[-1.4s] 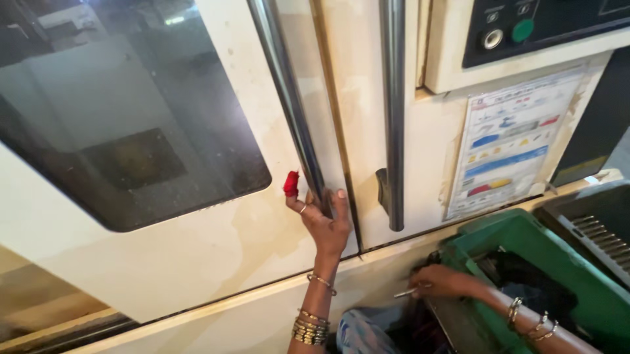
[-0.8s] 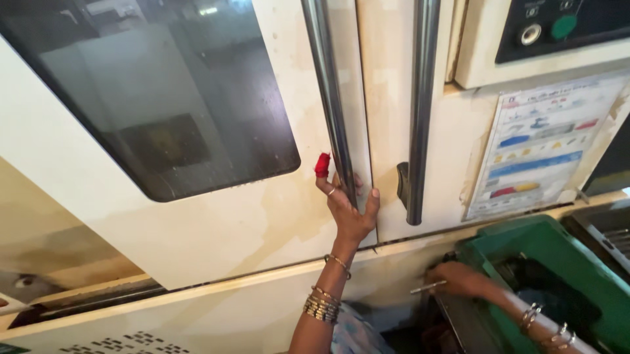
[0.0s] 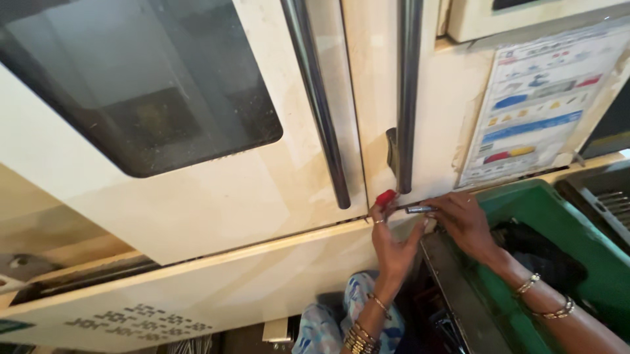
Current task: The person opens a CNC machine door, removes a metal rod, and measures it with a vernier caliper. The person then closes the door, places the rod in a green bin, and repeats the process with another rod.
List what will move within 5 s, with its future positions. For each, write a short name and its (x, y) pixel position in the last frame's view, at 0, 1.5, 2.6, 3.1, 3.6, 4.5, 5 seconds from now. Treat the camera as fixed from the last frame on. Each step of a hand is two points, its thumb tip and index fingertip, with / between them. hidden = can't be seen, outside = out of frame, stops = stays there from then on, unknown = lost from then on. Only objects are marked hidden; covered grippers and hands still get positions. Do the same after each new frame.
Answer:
shiny hollow metal rod: (422, 209) (425, 222) (426, 225) (431, 231) (421, 232) (421, 241) (425, 241)
left hand: (421, 221)/(388, 195) (428, 242)/(398, 206) (420, 242)/(400, 218) (425, 247)/(406, 220) (418, 249)/(399, 223) (422, 253)/(396, 226) (425, 257)/(400, 231)
right hand: (431, 214)/(427, 202) (426, 231)/(420, 217) (430, 225)/(422, 218) (438, 223)/(429, 225) (426, 237)/(421, 207) (426, 238)/(424, 217) (432, 235)/(427, 208)

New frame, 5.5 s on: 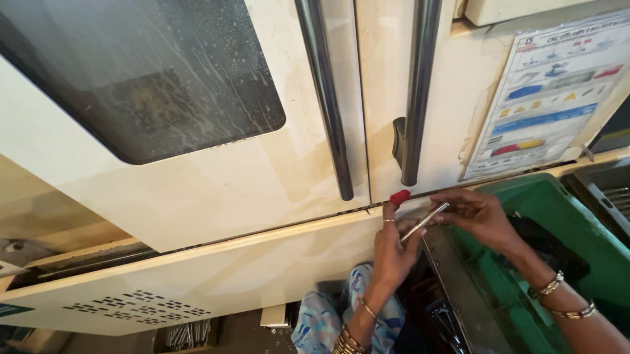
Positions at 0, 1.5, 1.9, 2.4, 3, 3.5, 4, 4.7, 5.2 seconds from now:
shiny hollow metal rod: (424, 222) (434, 239) (432, 240) (428, 229) (430, 228) (425, 226) (427, 225) (433, 216) (430, 239)
left hand: (421, 229)/(400, 195) (424, 243)/(412, 211) (423, 242)/(405, 210) (426, 237)/(409, 208) (420, 235)/(408, 209) (422, 239)/(406, 210) (426, 238)/(408, 213) (432, 235)/(410, 213) (419, 221)/(396, 199)
right hand: (442, 216)/(434, 198) (446, 246)/(441, 232) (442, 245)/(451, 240) (444, 233)/(437, 218) (456, 224)/(449, 213) (436, 236)/(429, 216) (442, 229)/(431, 216) (435, 222)/(427, 209) (427, 227)/(417, 215)

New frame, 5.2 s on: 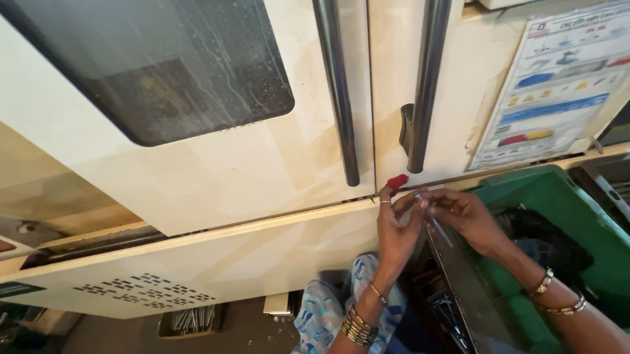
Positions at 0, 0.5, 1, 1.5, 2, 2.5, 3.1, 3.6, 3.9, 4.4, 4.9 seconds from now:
shiny hollow metal rod: (434, 221) (419, 212) (425, 217) (420, 220) (417, 222) (418, 227) (424, 228) (424, 219) (423, 231) (415, 223) (424, 236)
left hand: (424, 203)/(402, 182) (404, 196)/(383, 177) (408, 200)/(391, 177) (405, 200)/(387, 179) (401, 201)/(389, 175) (409, 202)/(396, 177) (412, 203)/(395, 182) (415, 208)/(401, 179) (405, 209)/(392, 180) (419, 221)/(400, 192) (433, 239)/(415, 206)
right hand: (432, 211)/(422, 199) (430, 219)/(417, 206) (435, 214)/(422, 219) (431, 222)/(424, 217) (431, 223)/(423, 217) (429, 229)/(426, 219) (431, 235)/(433, 225) (435, 227)/(434, 217) (438, 216)/(436, 223) (421, 237)/(416, 226) (440, 254)/(436, 244)

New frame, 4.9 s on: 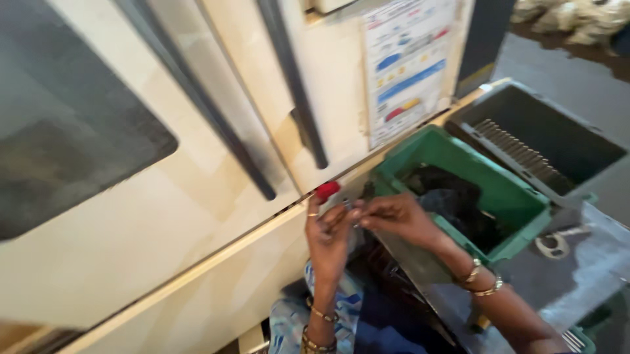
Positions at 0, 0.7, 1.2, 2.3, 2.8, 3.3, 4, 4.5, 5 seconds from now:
shiny hollow metal rod: (349, 212) (332, 216) (312, 211) (304, 220) (295, 224) (310, 232) (314, 228) stops
left hand: (356, 211)/(333, 189) (331, 215)/(307, 195) (316, 214)/(293, 198) (281, 217)/(277, 193) (293, 223)/(272, 202) (301, 228)/(278, 207) (306, 223)/(286, 207) (305, 222)/(288, 205) (298, 223)/(287, 202)
right hand: (367, 222)/(361, 215) (350, 226)/(346, 219) (329, 234)/(325, 216) (321, 234)/(315, 220) (312, 233)/(312, 219) (321, 243)/(327, 231) (325, 237)/(329, 225) (324, 231)/(334, 218) (325, 230)/(334, 225)

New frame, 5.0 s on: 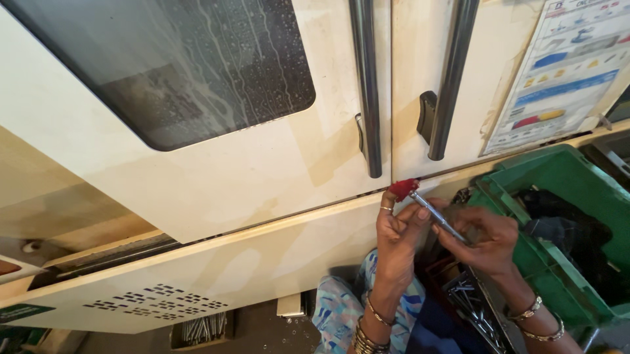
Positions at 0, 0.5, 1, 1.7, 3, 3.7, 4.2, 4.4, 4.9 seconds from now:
shiny hollow metal rod: (437, 216) (428, 216) (450, 220) (438, 227) hidden hidden (444, 241) (471, 247) (460, 257)
dark wiping cloth: (565, 226) (565, 226) (565, 226) (566, 224) (478, 296) (498, 297) (442, 274) (475, 271) (459, 292)
left hand: (426, 210)/(413, 186) (428, 215)/(405, 185) (451, 227)/(421, 196) (447, 226)/(447, 226) (488, 311)/(492, 287) (481, 319)/(483, 299) (448, 281)/(439, 287) (469, 286)/(441, 293) (437, 286)/(419, 246)
right hand: (441, 227)/(454, 225) (433, 247)/(434, 239) (444, 248)/(442, 226) (556, 233)/(557, 226) (505, 276)/(520, 251) (512, 280)/(505, 254) (501, 284)/(490, 251) (495, 274)/(476, 256) (481, 268)/(468, 254)

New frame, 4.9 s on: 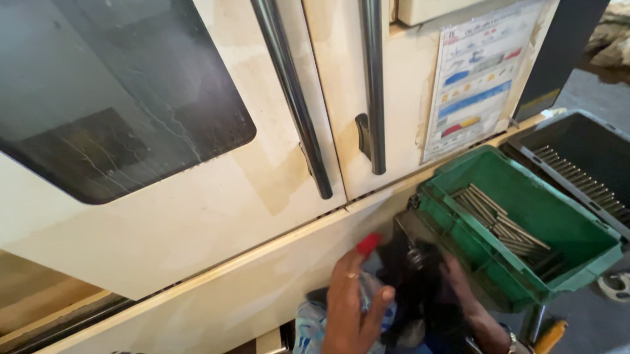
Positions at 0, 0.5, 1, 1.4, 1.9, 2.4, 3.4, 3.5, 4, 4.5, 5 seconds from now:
shiny hollow metal rod: (415, 258) (382, 279) (376, 246) (426, 247) (475, 260) (492, 278) (455, 272) (446, 274) (480, 273) (477, 262) (486, 277)
dark wiping cloth: (418, 290) (406, 338) (530, 258) (500, 213) stops
silver micrometer gauge: (617, 284) (617, 284) (617, 284) (617, 284) (617, 284) (617, 284) (617, 284) (617, 284) outside outside (606, 255)
left hand: (389, 288)/(370, 254) (387, 278)/(410, 269) (384, 246)/(384, 226) (446, 242)/(435, 228) (495, 261)/(488, 239) (516, 279)/(513, 258) (444, 248)/(455, 248) (439, 246)/(447, 255) (484, 267)/(490, 243) (474, 269)/(493, 260) (479, 272)/(501, 274)
right hand: (434, 265)/(422, 253) (410, 305)/(406, 284) (534, 255)/(538, 238) (461, 246)/(464, 220) (481, 279)/(475, 273) (498, 291)/(490, 280) outside outside outside outside (629, 245)/(605, 222)

